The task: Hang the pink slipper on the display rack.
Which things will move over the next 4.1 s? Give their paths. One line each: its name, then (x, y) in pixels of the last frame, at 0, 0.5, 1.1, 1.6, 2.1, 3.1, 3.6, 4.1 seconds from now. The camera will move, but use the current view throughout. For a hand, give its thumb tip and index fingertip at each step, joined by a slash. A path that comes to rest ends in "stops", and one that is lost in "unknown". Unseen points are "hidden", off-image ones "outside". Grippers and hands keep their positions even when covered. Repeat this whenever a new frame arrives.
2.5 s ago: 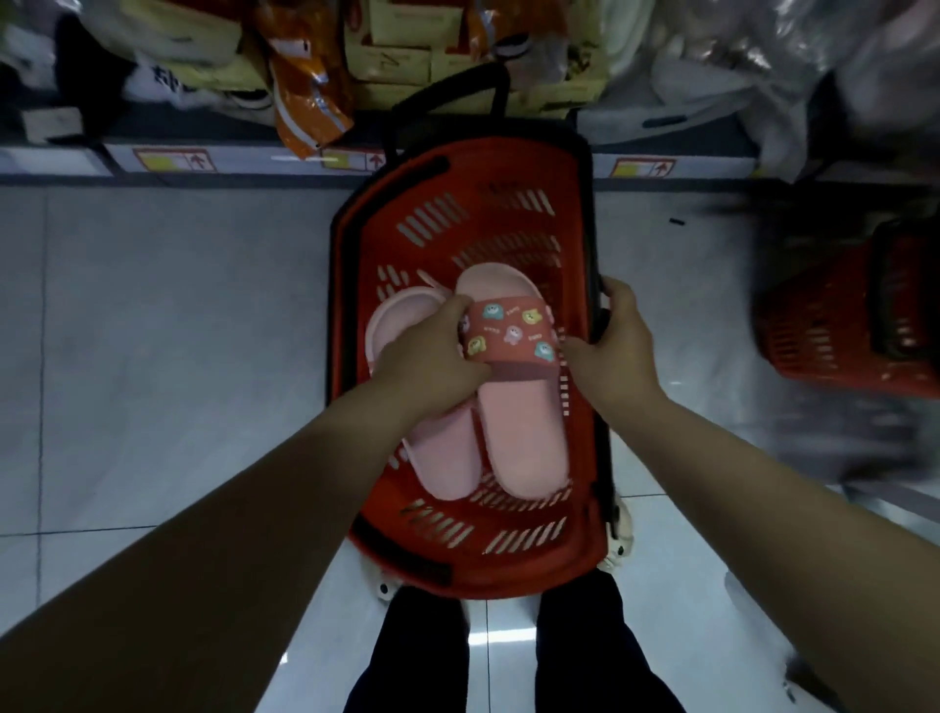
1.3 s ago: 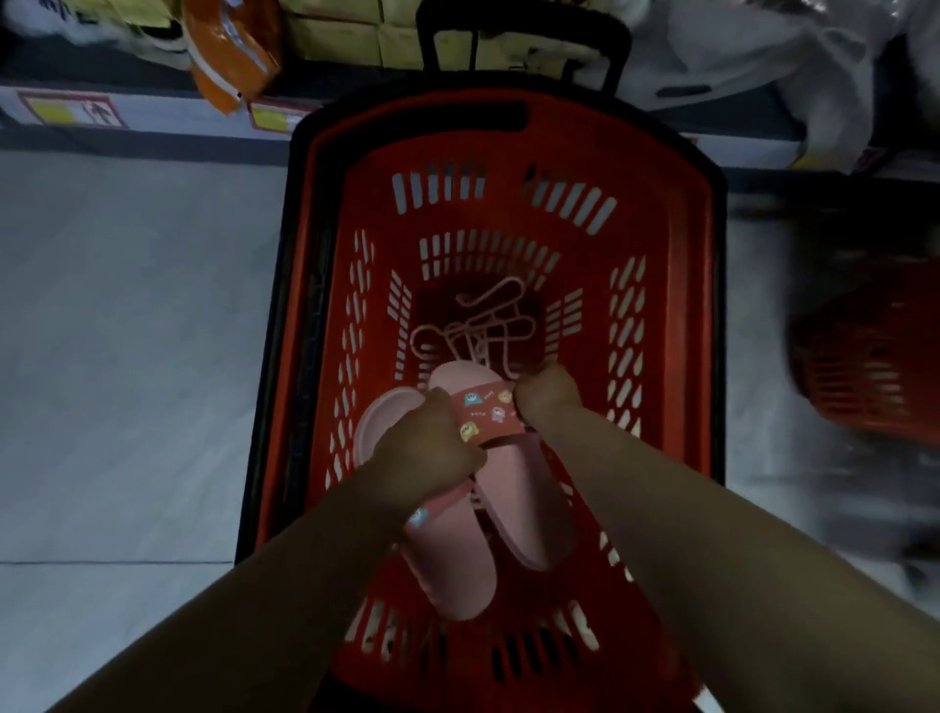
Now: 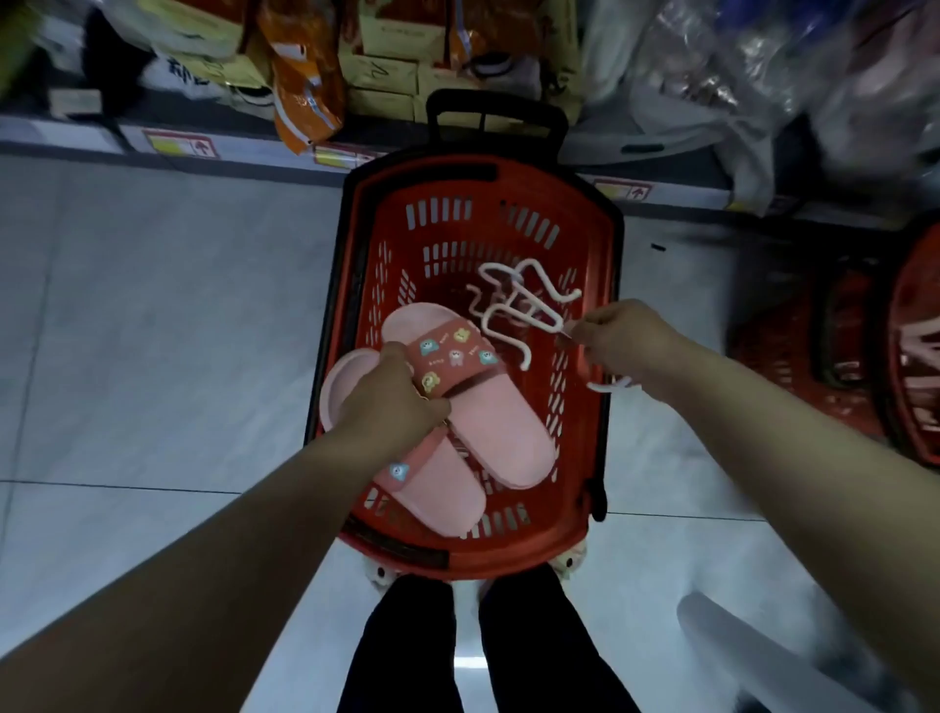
pink slipper with cartoon strap: (402, 447) (375, 486) (366, 486) (368, 456) (375, 436) (384, 430) (413, 480) (389, 468)
pink slipper with teal tag: (470, 394) (448, 426) (436, 426) (448, 406) (446, 372) (489, 433) (491, 411) (493, 397)
white plastic slipper hanger: (536, 309) (551, 333) (552, 414) (605, 460) (468, 460) (450, 402) (447, 414) (427, 394)
left hand: (447, 395)/(410, 346) (428, 428)/(385, 369) (419, 425)/(375, 369) (431, 412)/(393, 343) (449, 362)/(431, 331) (475, 358)/(447, 402) (445, 340)/(439, 427) (424, 324)/(423, 416)
right hand: (563, 323)/(565, 345) (589, 301)/(580, 305) (572, 320)/(566, 351) (538, 322)/(546, 347) (457, 297)/(460, 316) (387, 204)/(401, 222) unknown

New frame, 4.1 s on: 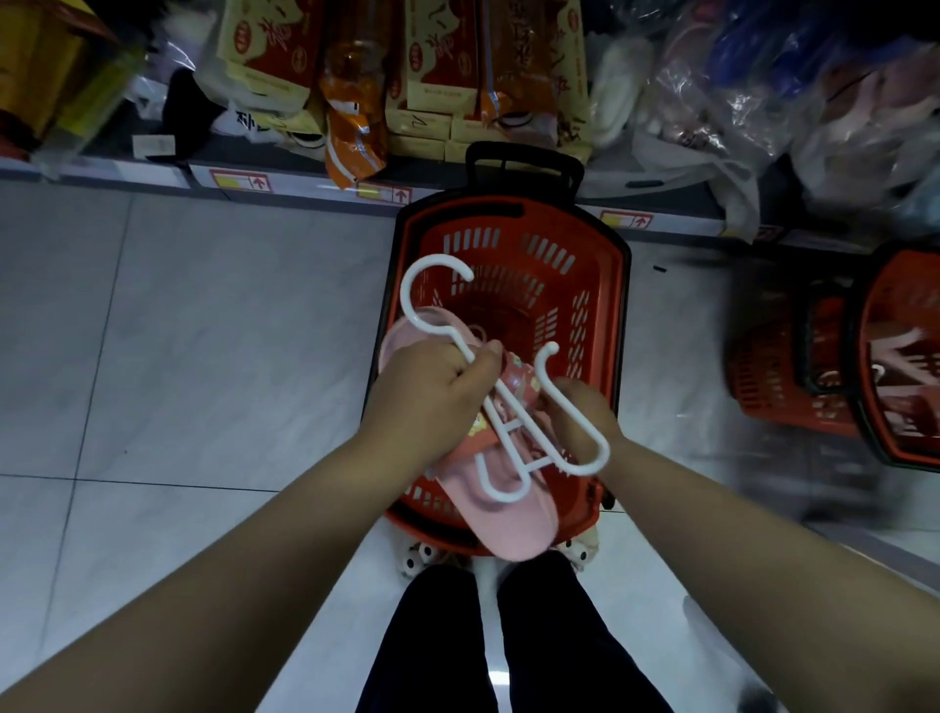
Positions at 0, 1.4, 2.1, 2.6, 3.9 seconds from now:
pink slipper with cartoon strap: (470, 438) (419, 415) (395, 416) (384, 434) (466, 391)
pink slipper with teal tag: (526, 397) (502, 346) (475, 366) (503, 391) (655, 316)
white plastic slipper hanger: (496, 385) (431, 353) (422, 367) (441, 379) (540, 219)
left hand: (496, 334)/(493, 402) (410, 308)/(416, 361) (412, 318)/(407, 369) (452, 324)/(423, 377) (484, 476)/(497, 264)
right hand: (546, 399)/(539, 413) (516, 353)/(498, 362) (533, 409)/(498, 306) (493, 399)/(502, 349) (574, 398)/(665, 164)

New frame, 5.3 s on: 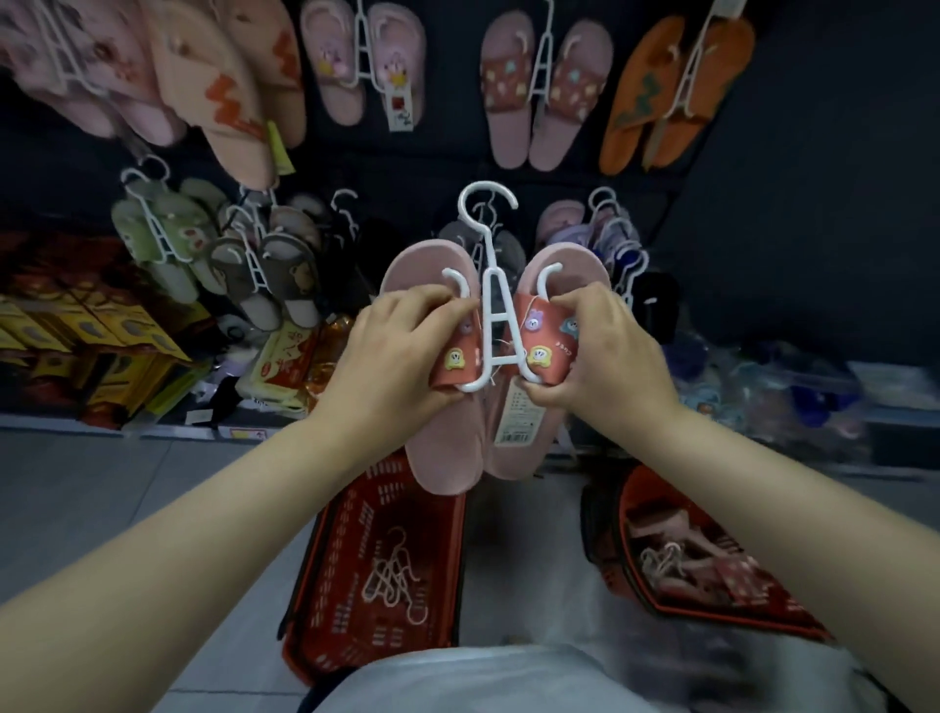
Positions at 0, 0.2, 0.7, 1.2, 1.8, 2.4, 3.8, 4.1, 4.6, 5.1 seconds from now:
pink slipper with cartoon strap: (441, 370) (489, 333) (464, 329) (481, 214) (519, 121) (520, 114) (514, 70) (505, 101) (505, 101) hidden
pink slipper with teal tag: (543, 360) (587, 323) (554, 326) (566, 218) (587, 119) (577, 112) (586, 80) (575, 109) (575, 109) hidden
white plastic slipper hanger: (495, 294) (533, 250) (511, 259) (528, 153) (552, 63) (547, 70) (551, 73) (551, 73) (551, 73) hidden
left hand: (477, 379)/(469, 298) (511, 342)/(515, 252) (468, 347)/(486, 255) (493, 217)/(502, 124) (538, 108)/(544, 28) (528, 114)/(533, 57) (525, 91)/(534, 64) (497, 172)/(507, 147) (506, 346)/(520, 318) (692, 518)/(697, 486)
right hand: (520, 383)/(556, 307) (565, 345)/(606, 276) (525, 347)/(566, 281) (537, 220)/(580, 155) (571, 113)/(607, 57) (571, 117)/(592, 57) (560, 112)/(577, 82) (517, 198)/(535, 165) (554, 383)/(571, 346) (725, 551)/(730, 514)

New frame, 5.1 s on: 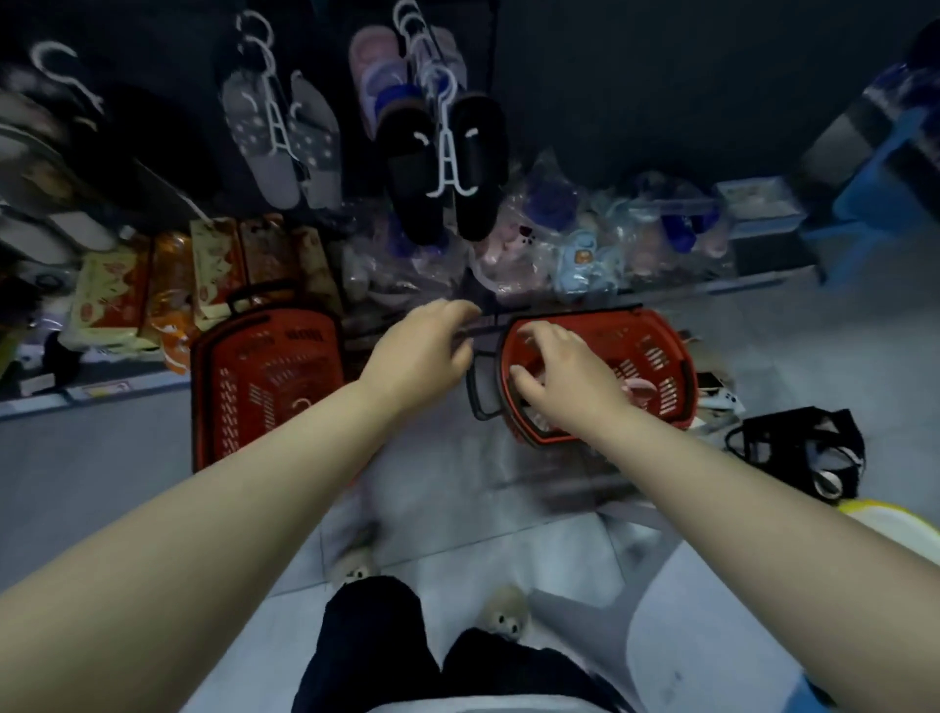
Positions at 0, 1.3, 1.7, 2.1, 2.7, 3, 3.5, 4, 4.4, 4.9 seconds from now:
pink slipper with cartoon strap: (548, 374) (548, 374) (542, 377) (542, 384) (529, 392) (531, 386) (532, 390) (548, 381) (580, 352) (540, 363)
white plastic slipper hanger: (553, 404) (553, 404) (553, 404) (555, 403) (557, 402) (560, 411) (602, 364) (600, 388) (627, 384) (584, 333)
left hand: (468, 335)/(477, 303) (541, 351)/(541, 344) (539, 377)/(536, 372) (542, 373)/(540, 382) (531, 385)/(527, 371) (532, 386)/(533, 365) (533, 381)/(530, 368) (548, 377)/(542, 360) (573, 350)/(573, 331) (542, 363)/(539, 351)
right hand: (512, 361)/(522, 326) (569, 351)/(565, 339) (563, 368)/(554, 357) (554, 384)/(551, 370) (569, 394)/(566, 378) (570, 389)/(568, 393) (614, 324)/(610, 330) (609, 357)/(601, 356) (626, 351)/(627, 350) (609, 348)/(604, 340)

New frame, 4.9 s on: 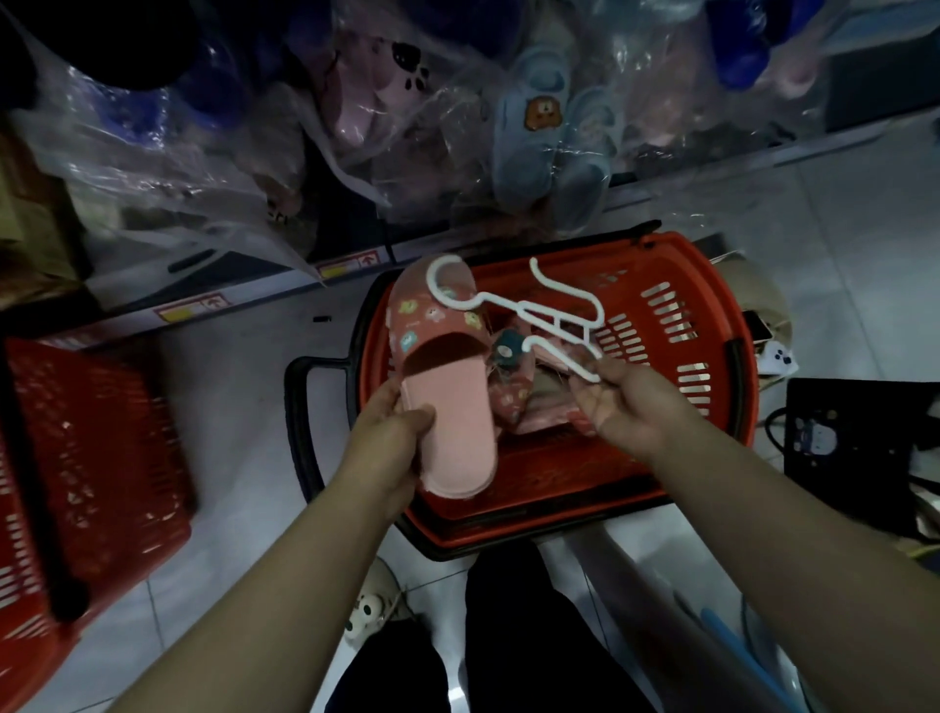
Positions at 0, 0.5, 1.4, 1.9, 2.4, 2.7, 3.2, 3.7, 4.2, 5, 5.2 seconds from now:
pink slipper with cartoon strap: (444, 376) (420, 370) (430, 392) (419, 382) (426, 388) (420, 397) (412, 409) (394, 416) (422, 398) (503, 304) (573, 185)
pink slipper with cartoon strap: hidden hidden hidden hidden (511, 383) (551, 356) (591, 371) (675, 387) (672, 282) (639, 303) (701, 193)
white plastic slipper hanger: (532, 313) (488, 343) (456, 350) (452, 333) (456, 358) (452, 362) (436, 353) (401, 354) (426, 332) (491, 235) (535, 86)
spare white plastic hanger: hidden hidden hidden hidden hidden hidden hidden (490, 423) (525, 349) (558, 316) hidden
left hand: (427, 412)/(427, 373) (420, 409)/(406, 376) (471, 453)/(447, 345) (473, 416)/(464, 367) (459, 427)/(446, 409) (452, 451)/(441, 418) (449, 441)/(440, 395) (431, 447)/(418, 400) (456, 423)/(444, 384) (549, 310)/(528, 281) (619, 177)/(596, 137)
right hand: (583, 360)/(571, 345) (475, 421)/(466, 421) (453, 423)/(445, 422) (474, 413)/(454, 415) (500, 417)/(514, 366) (544, 365)/(590, 320) (620, 343)/(596, 296) (726, 361)/(720, 301) (725, 280)/(750, 212) (668, 279)/(670, 248) (758, 195)/(776, 153)

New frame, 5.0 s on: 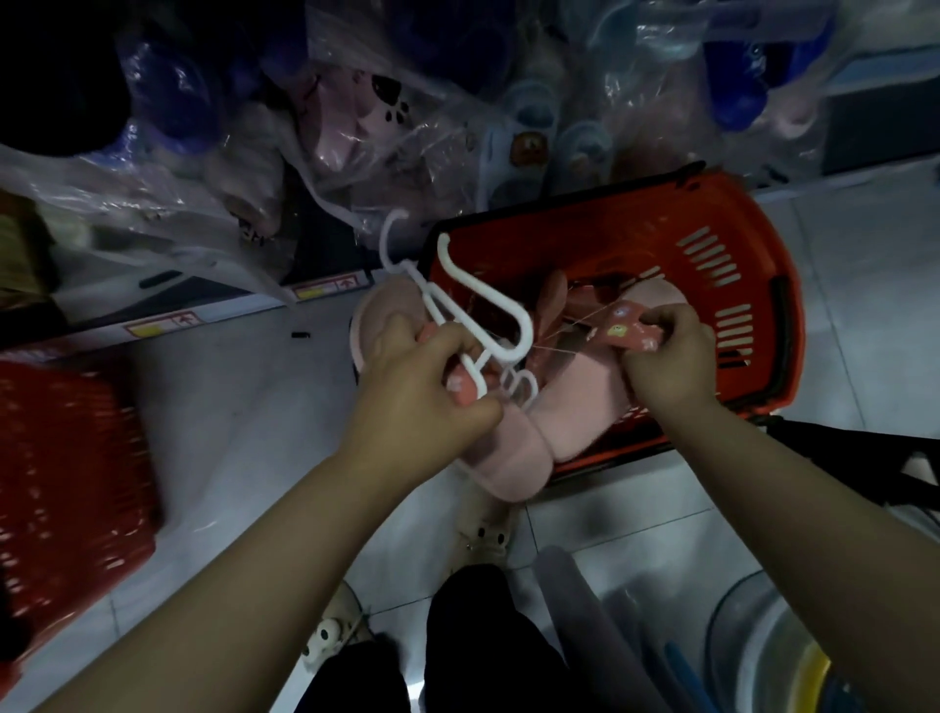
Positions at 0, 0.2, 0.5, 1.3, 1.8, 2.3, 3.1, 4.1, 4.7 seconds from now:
pink slipper with cartoon strap: (452, 385) (517, 290) (607, 206) (484, 322) (501, 292) (560, 187) hidden hidden hidden
pink slipper with cartoon strap: (605, 368) (668, 273) (845, 111) (632, 276) (627, 288) (896, 209) hidden hidden hidden
white plastic slipper hanger: (448, 306) (487, 178) (607, 56) (554, 257) (571, 223) outside hidden hidden hidden
left hand: (498, 396)/(482, 359) (566, 282)/(543, 242) (666, 202)/(641, 160) (559, 356)/(571, 311) (551, 336)/(554, 274) (738, 305)/outside unknown
right hand: (635, 347)/(639, 315) (723, 282)/(745, 240) (921, 97)/outside (628, 239)/(620, 194) (598, 355)/(640, 197) (737, 351)/(928, 124) unknown

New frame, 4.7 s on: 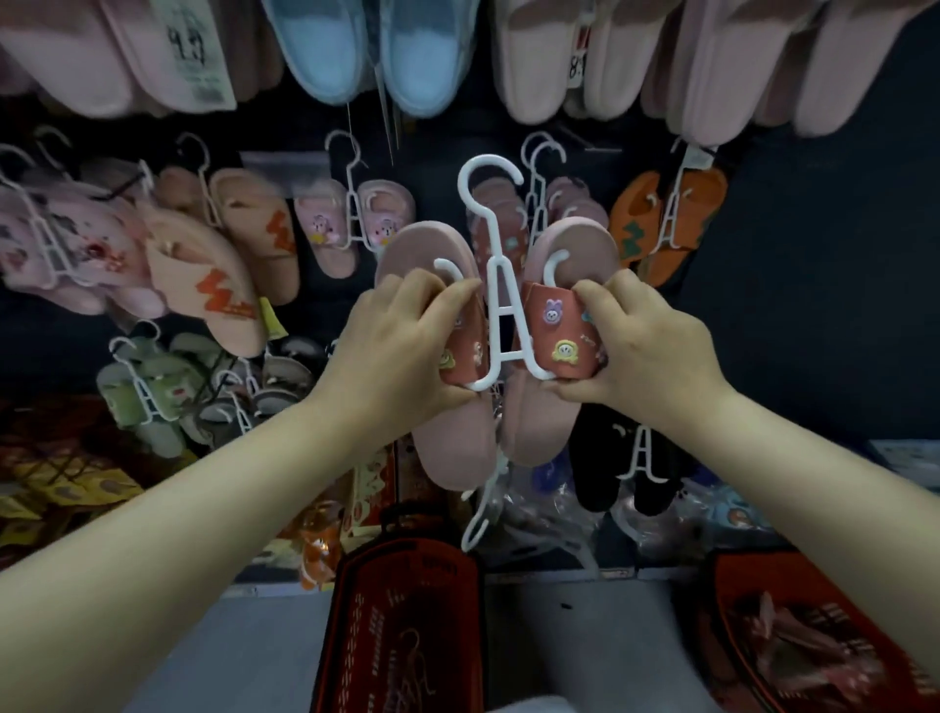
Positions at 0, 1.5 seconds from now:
pink slipper with cartoon strap: (445, 353) (512, 265)
pink slipper with cartoon strap: (558, 341) (585, 264)
white plastic slipper hanger: (501, 282) (555, 229)
left hand: (464, 394)/(458, 281) (527, 295)/(534, 229)
right hand: (544, 379)/(584, 296) (583, 303)/(597, 246)

